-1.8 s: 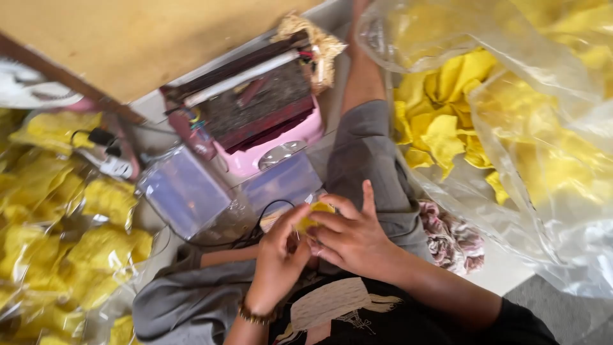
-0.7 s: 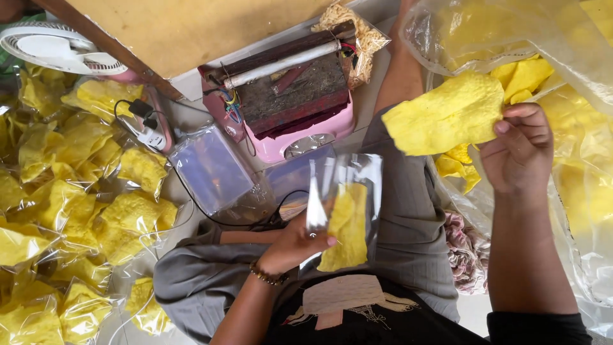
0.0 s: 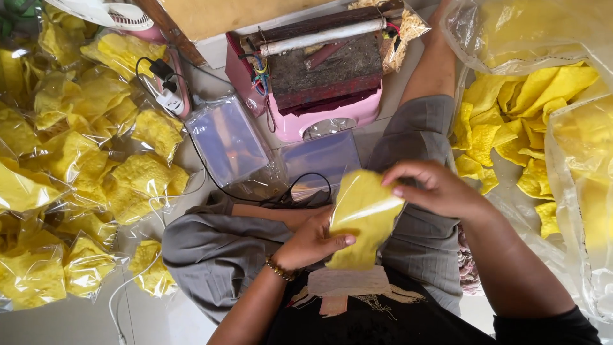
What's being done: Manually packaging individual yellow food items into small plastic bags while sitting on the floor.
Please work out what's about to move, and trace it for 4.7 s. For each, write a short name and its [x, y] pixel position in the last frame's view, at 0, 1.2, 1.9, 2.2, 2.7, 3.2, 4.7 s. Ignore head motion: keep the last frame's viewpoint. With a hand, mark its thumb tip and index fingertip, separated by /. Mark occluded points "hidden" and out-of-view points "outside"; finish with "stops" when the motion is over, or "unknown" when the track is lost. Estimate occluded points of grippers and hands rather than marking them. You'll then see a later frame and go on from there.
small clear plastic bag: [364, 217] [352, 211] [342, 179] [347, 135] [330, 89] [330, 85] [327, 227]
narrow yellow cracker: hidden [363, 190] [349, 171] [355, 123] hidden hidden hidden
broad yellow cracker: [364, 218] [347, 219] [339, 185] [348, 140] [331, 94] [331, 89] [333, 237]
left hand: [359, 235]/[361, 218] [314, 187]/[324, 171] [299, 172]/[305, 160] [300, 132]/[307, 129] [287, 58]/[288, 61] [286, 56]/[285, 57] [287, 227]/[295, 214]
right hand: [395, 189]/[382, 185] [394, 179]/[384, 177] [380, 179]/[383, 174] [380, 124]/[376, 122] [360, 41]/[361, 44] [360, 36]/[360, 37] [377, 251]/[365, 217]

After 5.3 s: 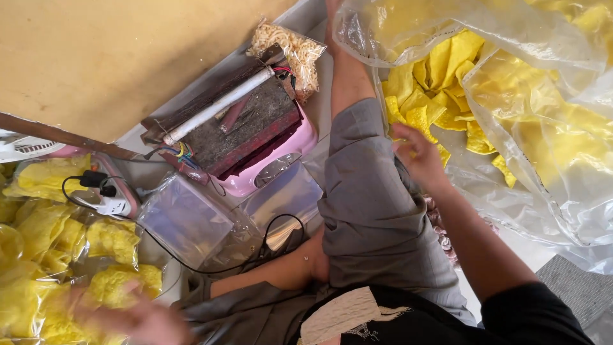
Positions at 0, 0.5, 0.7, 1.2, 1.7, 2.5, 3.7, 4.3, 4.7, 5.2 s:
small clear plastic bag: hidden hidden [271, 204] [266, 210] [287, 243] [290, 273] [275, 266] [299, 284] [282, 268] [336, 235]
squarish yellow cracker: hidden [422, 125] [422, 123] [431, 127] [461, 141] stops
curled yellow cracker: hidden hidden hidden hidden hidden [381, 184] [268, 266] [303, 305] [291, 274] [322, 246]
broad yellow cracker: hidden hidden hidden hidden hidden hidden hidden hidden [414, 89] [408, 156]
left hand: [193, 263]/[178, 249] [271, 234]/[253, 221] [264, 228]/[252, 215] [262, 230]/[251, 214] [276, 259]/[259, 232] [275, 251]/[279, 249] [321, 277]/[316, 239] [290, 309]/[301, 292] [263, 295]/[276, 250] [331, 273]/[314, 225]
right hand: [398, 148]/[395, 125] [422, 113]/[435, 101] [428, 123]/[436, 106] [455, 132]/[457, 118] [395, 145]/[409, 128] [364, 212]/[356, 184] [323, 292]/[322, 274] [402, 99]/[404, 87] [408, 101]/[416, 90] [452, 149]/[432, 122]

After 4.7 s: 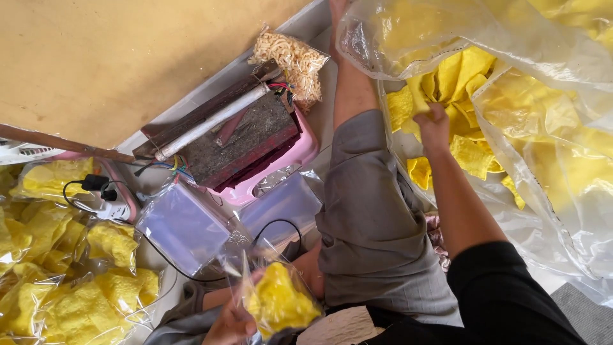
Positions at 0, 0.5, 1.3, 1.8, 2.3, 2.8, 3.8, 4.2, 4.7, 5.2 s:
small clear plastic bag: [271, 292] [327, 266] [327, 322] [322, 317] [315, 323] [314, 309] [299, 283] [268, 221] [247, 162] [240, 173]
curled yellow cracker: [280, 300] [311, 276] [324, 338] hidden hidden hidden hidden hidden hidden hidden
broad yellow cracker: [421, 103] [404, 192] [339, 311] [324, 319] [317, 327] [316, 323] [297, 284] [271, 223] [250, 165] [242, 175]
left hand: [248, 325]/[267, 271] [319, 305]/[304, 252] [336, 334]/[324, 277] [313, 302]/[314, 271] [322, 321]/[318, 277] [305, 314]/[290, 266] [256, 293]/[258, 286] [225, 228]/[229, 228] [193, 149]/[195, 148] [180, 161]/[185, 160]
right hand: [414, 116]/[423, 104] [451, 189]/[430, 160] [334, 290]/[317, 280] [341, 316]/[329, 287] [335, 297]/[328, 302] [351, 281]/[334, 269] [344, 270]/[341, 275] [296, 192]/[295, 193] [253, 108]/[255, 109] [255, 115]/[257, 115]

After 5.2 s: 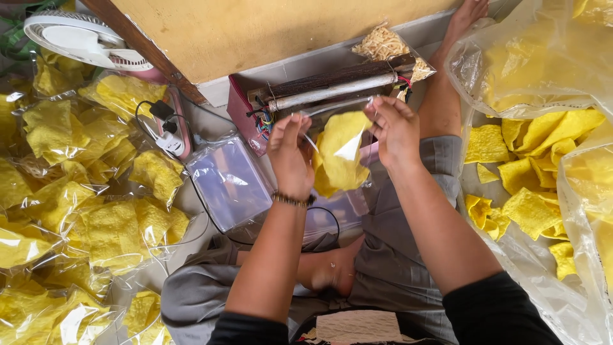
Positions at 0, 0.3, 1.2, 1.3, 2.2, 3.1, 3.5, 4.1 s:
small clear plastic bag: [340, 149] [339, 202] [306, 295] [304, 299] hidden hidden hidden hidden
small clear plastic bag: hidden hidden hidden hidden [312, 205] [291, 222] [305, 232] [374, 261]
squarish yellow cracker: [532, 212] [532, 212] [532, 212] [532, 212] [532, 212] [525, 219] [555, 204] [429, 281]
broad yellow cracker: [341, 151] [339, 203] [316, 303] [311, 308] hidden hidden hidden hidden
large clear plastic sack of crackers: [575, 165] [575, 165] [575, 165] [575, 165] outside outside stops
left hand: [293, 116]/[295, 117] [323, 180]/[328, 180] [281, 280]/[288, 274] [276, 280]/[284, 276] [314, 227]/[300, 205] [276, 217]/[245, 204] [296, 223]/[294, 225] [365, 249]/[379, 256]
right hand: [377, 99]/[376, 100] [352, 176]/[344, 165] [322, 301]/[321, 285] [319, 309]/[312, 286] [553, 210]/[581, 193] [555, 211]/[550, 204] [578, 215]/[577, 198] [457, 292]/[453, 284]

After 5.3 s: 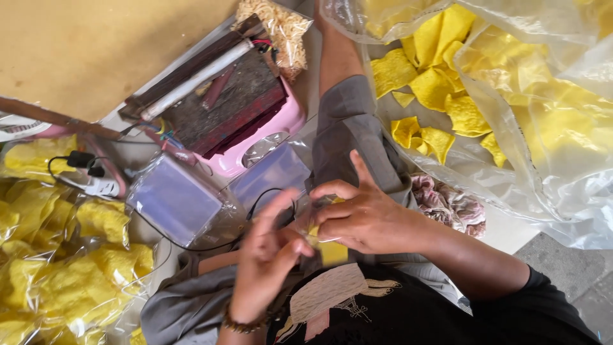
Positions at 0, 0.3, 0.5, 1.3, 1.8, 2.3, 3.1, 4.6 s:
small clear plastic bag: [324, 235] [342, 251] [335, 237] [282, 199] [319, 207] [320, 236] [319, 227] [282, 184]
squarish yellow cracker: [330, 240] [342, 266] [338, 254] [283, 209] [316, 219] [314, 246] [307, 258] hidden
broad yellow cracker: [433, 89] [433, 89] [433, 89] [438, 75] [379, 115] [356, 161] [321, 215] [283, 172]
left hand: [304, 244]/[292, 193] [331, 261]/[342, 230] [315, 248]/[335, 225] [264, 204]/[263, 186] [309, 206]/[313, 179] [297, 217]/[311, 192] [300, 217]/[309, 194] [263, 188]/[262, 164]
right hand: [319, 235]/[327, 239] [352, 212]/[328, 199] [382, 97]/[375, 94] [427, 99]/[433, 83] [413, 95]/[402, 83] [366, 127]/[349, 129] [331, 177]/[305, 187] [320, 204]/[313, 160]

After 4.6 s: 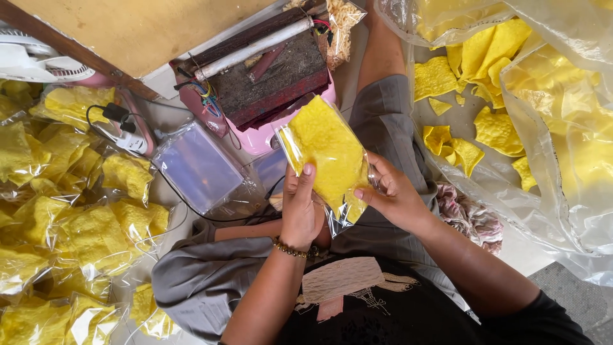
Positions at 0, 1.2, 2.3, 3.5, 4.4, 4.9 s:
small clear plastic bag: [324, 165] [363, 156] [332, 223] [334, 187] [339, 216] [328, 230]
broad yellow cracker: [328, 153] [364, 160] [331, 228] [335, 193] [339, 220] [329, 238]
left hand: [308, 164]/[307, 142] [343, 209]/[337, 175] [332, 245]/[327, 211] [327, 237]/[319, 204] [341, 253]/[340, 230] [327, 219]/[320, 194]
right hand: [357, 191]/[357, 147] [391, 130]/[380, 107] [340, 191]/[330, 187] [343, 165]/[344, 158] [354, 210]/[338, 205] [334, 205]/[332, 208]

